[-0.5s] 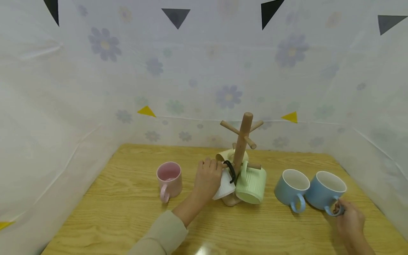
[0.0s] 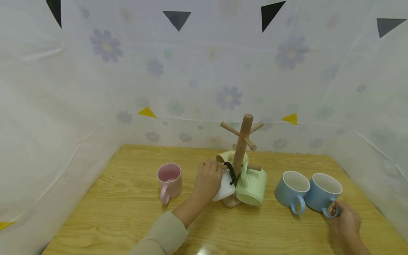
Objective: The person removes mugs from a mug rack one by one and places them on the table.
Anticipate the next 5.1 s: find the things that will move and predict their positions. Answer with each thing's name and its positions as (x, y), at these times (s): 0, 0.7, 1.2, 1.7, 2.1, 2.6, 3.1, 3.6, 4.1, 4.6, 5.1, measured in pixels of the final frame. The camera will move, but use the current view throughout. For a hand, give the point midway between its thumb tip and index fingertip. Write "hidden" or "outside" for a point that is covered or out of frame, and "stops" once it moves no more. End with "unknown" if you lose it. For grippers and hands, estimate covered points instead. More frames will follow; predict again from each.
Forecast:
light green ribbed mug: (251, 186) (251, 186) (251, 186) (251, 186) (251, 186) (251, 187) (253, 186) (258, 185) (264, 185) (265, 194) (260, 203)
left hand: (222, 166) (222, 168) (222, 168) (223, 167) (222, 167) (223, 168) (223, 168) (223, 168) (223, 168) (225, 169) (243, 190)

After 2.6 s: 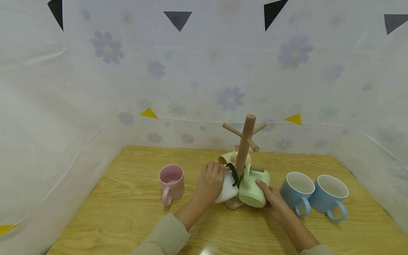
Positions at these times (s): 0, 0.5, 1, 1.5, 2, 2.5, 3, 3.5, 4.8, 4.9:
light green ribbed mug: (254, 188) (256, 188) (261, 187) (267, 186) (268, 196) (263, 206) (259, 212) (252, 215) (194, 211) (189, 210)
left hand: (225, 169) (225, 169) (225, 169) (225, 169) (227, 170) (245, 192) (255, 203) (253, 221) (189, 227) (182, 227)
right hand: (261, 184) (260, 183) (266, 182) (274, 183) (274, 192) (270, 199) (264, 205) (258, 210) (261, 169) (261, 169)

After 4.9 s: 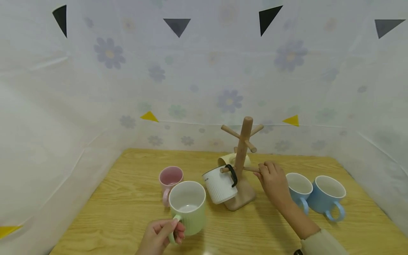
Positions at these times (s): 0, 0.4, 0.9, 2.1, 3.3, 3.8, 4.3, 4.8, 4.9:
light green ribbed mug: (187, 208) (164, 203) (145, 198) (142, 185) stops
left hand: (182, 225) (158, 221) (140, 213) (143, 194) (144, 191) (142, 192) (137, 194) (140, 192) (147, 192)

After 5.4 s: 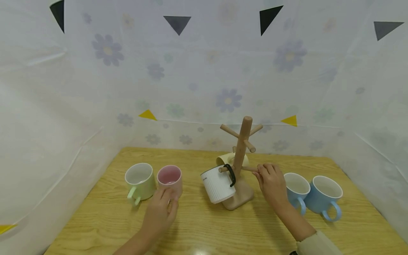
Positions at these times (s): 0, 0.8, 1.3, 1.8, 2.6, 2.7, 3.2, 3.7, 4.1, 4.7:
white mug with black handle: (218, 184) (218, 184) (218, 184) (219, 184) (217, 185) (217, 185) (215, 185) (211, 194) (214, 199) (225, 201)
left hand: (177, 195) (207, 181) (212, 178) (216, 179) (215, 180) (214, 181) (212, 181) (209, 187) (213, 192) (223, 195)
right hand: (257, 170) (257, 169) (257, 169) (257, 170) (257, 170) (257, 170) (257, 171) (257, 171) (257, 173) (242, 199)

